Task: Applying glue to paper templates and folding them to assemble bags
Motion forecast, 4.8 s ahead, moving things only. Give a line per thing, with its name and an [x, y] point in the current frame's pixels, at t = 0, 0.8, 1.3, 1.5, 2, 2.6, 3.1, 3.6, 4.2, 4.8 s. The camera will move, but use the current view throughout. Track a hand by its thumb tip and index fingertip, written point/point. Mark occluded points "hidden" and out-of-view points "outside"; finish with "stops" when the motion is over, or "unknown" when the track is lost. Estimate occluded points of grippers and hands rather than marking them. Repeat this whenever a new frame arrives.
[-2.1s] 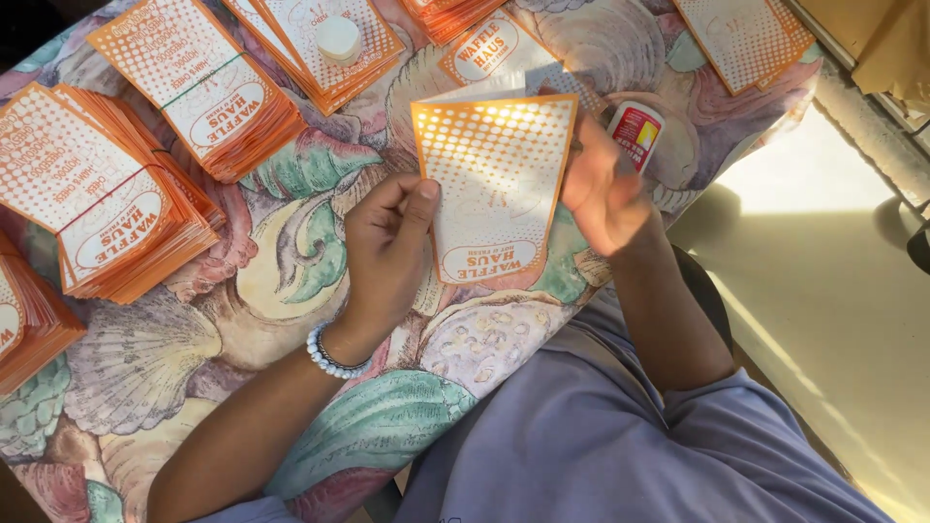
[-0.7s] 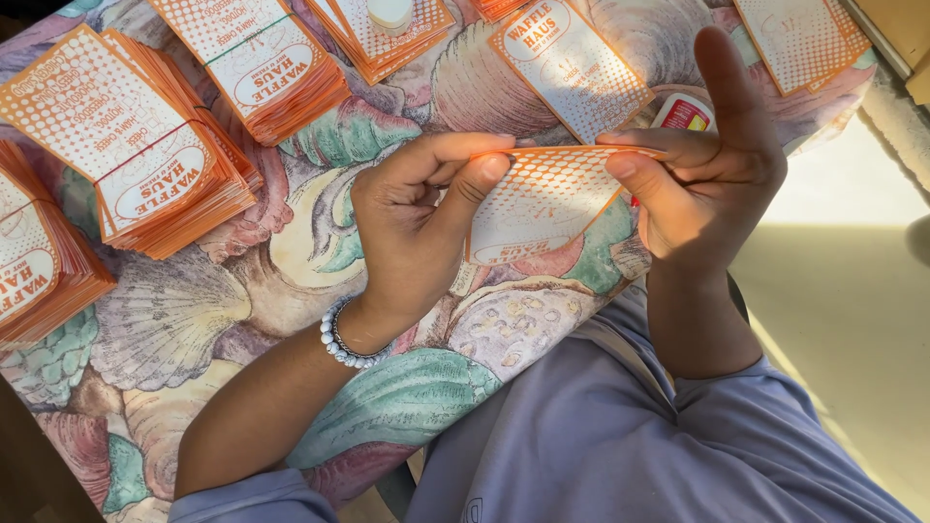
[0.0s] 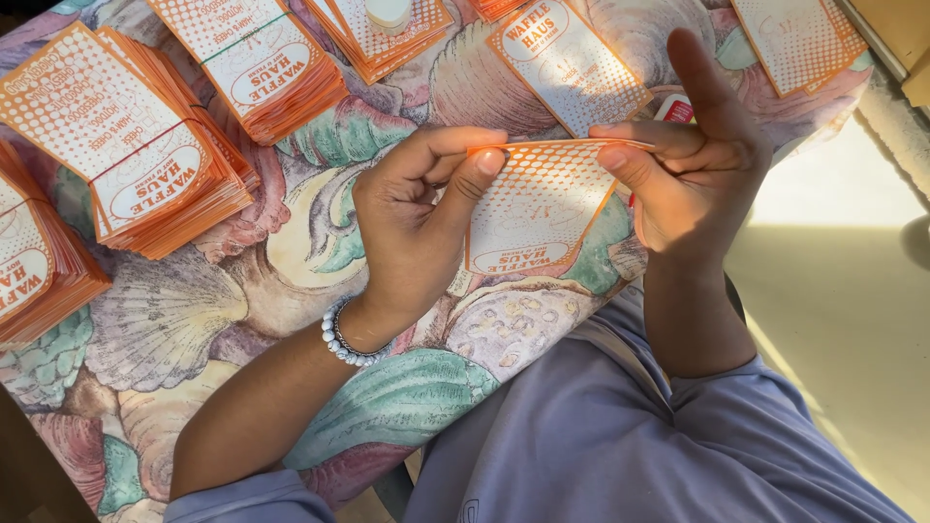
orange and white paper bag: [538, 203] [510, 176] [536, 221] [545, 173] [550, 173] [556, 179] [541, 175] [545, 166] [513, 210] [500, 229]
left hand: [494, 154]/[496, 140] [448, 121]/[447, 110] [498, 181]/[505, 169] [473, 147]/[471, 140] [474, 149]/[470, 139] [465, 147]/[472, 145] [449, 151]/[455, 153] [459, 153]/[463, 152] [443, 182]/[445, 174] [466, 236]/[479, 204]
right hand: [601, 144]/[648, 71] [544, 194]/[575, 182] [572, 228]/[540, 145] [601, 164]/[626, 70] [616, 146]/[687, 42] [648, 127]/[708, 56] [627, 111]/[638, 93] [621, 106]/[631, 89] [562, 142]/[555, 132] [506, 204]/[503, 183]

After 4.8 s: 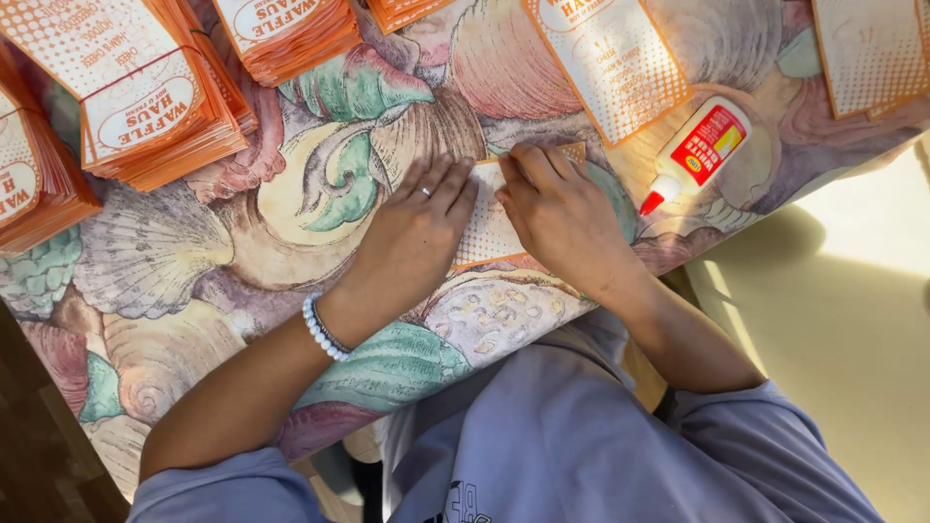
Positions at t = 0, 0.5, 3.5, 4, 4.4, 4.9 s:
orange and white paper bag: [494, 215] [494, 205] hidden hidden hidden [869, 94]
left hand: [457, 217]/[476, 185] [430, 241]/[437, 190] [592, 138]/[617, 82] [588, 140]/[611, 85] [587, 142]/[610, 87] [585, 139]/[603, 87]
right hand: [503, 191]/[505, 167] [523, 186]/[548, 153] unknown

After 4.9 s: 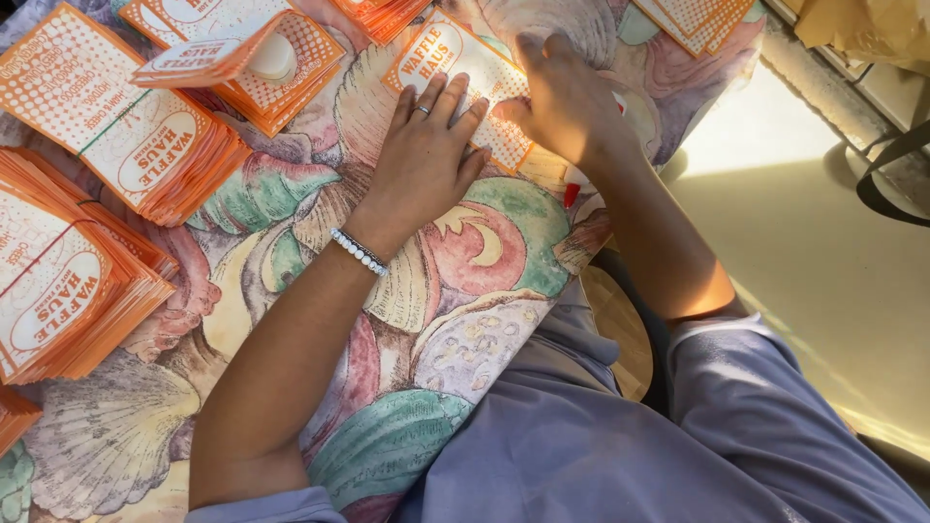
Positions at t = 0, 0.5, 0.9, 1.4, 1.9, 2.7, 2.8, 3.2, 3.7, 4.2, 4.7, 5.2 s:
orange and white paper bag template: [468, 90] [466, 84] [463, 89] [443, 151] [456, 156] [452, 162] [454, 166] [458, 170] [455, 177] [456, 180] [450, 181] [449, 179]
white glue bottle with red nozzle: [599, 138] [599, 138] [599, 138] [599, 138] [599, 138] [879, 222] [833, 211] [633, 163] [588, 233] [535, 259] [556, 241] [564, 232]
left hand: [487, 150]/[484, 100] [489, 148]/[480, 109] [486, 148]/[480, 102] [404, 166]/[409, 170] [455, 212]/[466, 152] [471, 240]/[484, 171] [474, 243]/[485, 173] [476, 255]/[496, 197] [477, 264]/[504, 218] [469, 279]/[500, 224] stops
right hand: [499, 107]/[519, 41] [492, 127]/[509, 72] [505, 118]/[500, 39] [472, 261]/[460, 144] [500, 173]/[496, 128] [849, 199]/[869, 183] unknown

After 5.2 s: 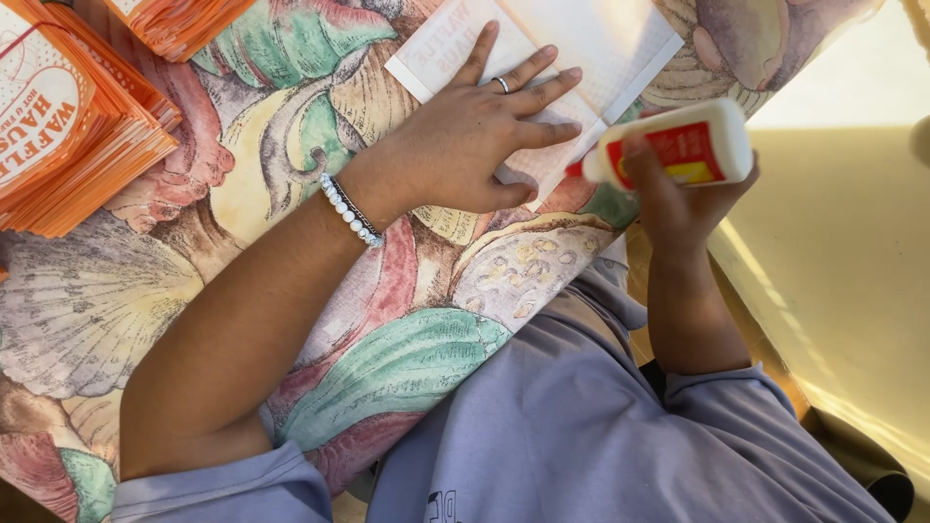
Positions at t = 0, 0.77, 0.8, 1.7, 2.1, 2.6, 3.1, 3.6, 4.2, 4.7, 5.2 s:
orange and white paper bag template: [535, 61] [535, 64] [536, 62] [533, 65] [533, 65] [532, 67] [533, 63] [534, 61] [534, 64] [462, 94] [480, 97]
white glue bottle with red nozzle: [668, 150] [662, 153] [675, 142] [670, 160] [657, 171] [689, 152] [718, 121] [656, 169] [714, 126] [832, 148] [718, 163]
left hand: [528, 195]/[577, 131] [528, 191]/[578, 129] [528, 191]/[578, 128] [527, 189]/[578, 126] [530, 188]/[578, 126] [527, 188]/[578, 129] [529, 189]/[578, 127] [528, 187]/[578, 127] [529, 189]/[579, 126] [507, 192]/[546, 126] [583, 114]/[578, 42]
right hand: [627, 139]/[662, 131] [624, 141]/[652, 134] [636, 127]/[661, 119] [638, 140]/[663, 139] [628, 154]/[672, 149] [658, 132]/[708, 127] [687, 106]/[734, 114] [634, 151]/[658, 139] [687, 106]/[728, 111] [846, 126]/[841, 118] [693, 152]/[723, 140]

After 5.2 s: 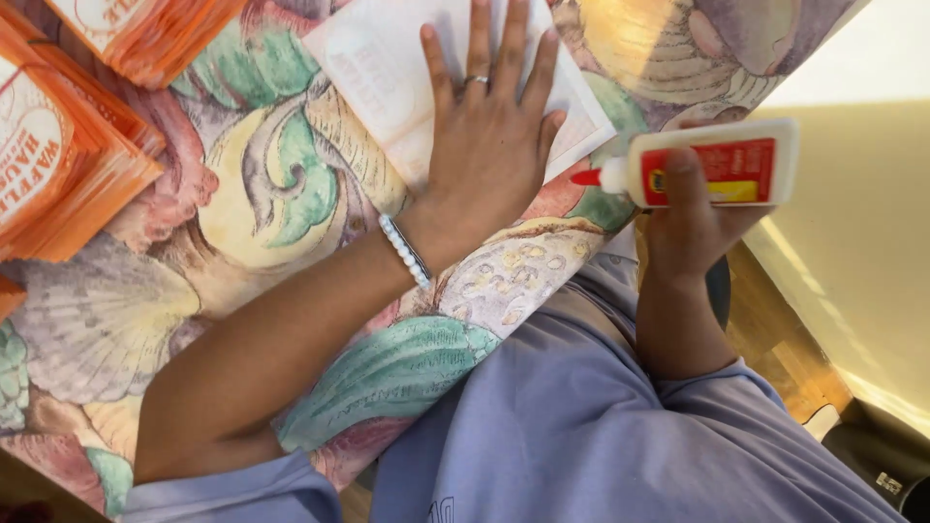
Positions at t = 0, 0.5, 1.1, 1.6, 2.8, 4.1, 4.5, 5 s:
orange and white paper bag template: [458, 99] [451, 98] [455, 119] [457, 121] [493, 143] [459, 108] [456, 103] [454, 88]
white glue bottle with red nozzle: [703, 166] [650, 173] [570, 226] [555, 226] [612, 186] [686, 147] [708, 138] [731, 111]
left hand: [565, 113]/[559, 36] [466, 216]/[495, 153] [459, 223]/[485, 159] [460, 225]/[485, 161] [451, 217]/[472, 164] [457, 216]/[451, 99] [456, 213]/[448, 95] [402, 73]/outside
right hand: [684, 151]/[719, 136] [618, 152]/[642, 149] [541, 202]/[569, 195] [529, 204]/[554, 188] [593, 150]/[618, 168] [669, 116]/[703, 111] [686, 110]/[715, 111] [714, 87]/[751, 106]

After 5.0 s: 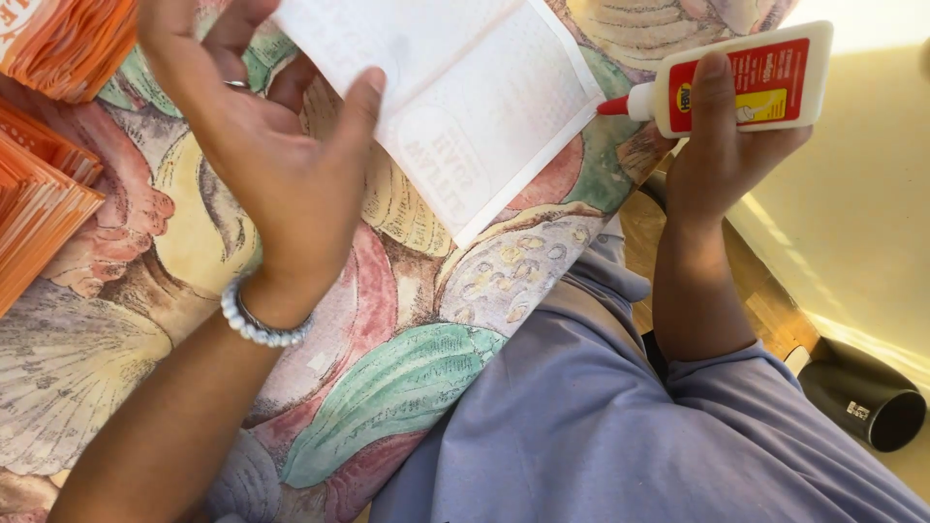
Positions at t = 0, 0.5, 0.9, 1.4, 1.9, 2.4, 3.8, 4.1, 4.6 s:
orange and white paper bag template: [443, 87] [460, 99] [478, 99] [490, 146] [503, 173] [626, 112] [620, 271] [631, 270] [592, 277]
white glue bottle with red nozzle: [731, 86] [754, 62] [795, 15] outside stops
left hand: [382, 75]/outside [358, 89]/outside [365, 96]/[344, 31] [373, 170]/[431, 160] [461, 162]/[452, 133] [538, 157]/[497, 181] [585, 187]/[576, 168] [574, 177]/[565, 168] [586, 169]/[583, 162]
right hand: [709, 62]/[746, 78] [732, 37]/[725, 57] outside/[738, 7] [758, 33]/outside [707, 158]/[739, 121] [701, 185]/outside [649, 218]/[692, 107] [623, 147]/[661, 149] [609, 179]/[629, 179]

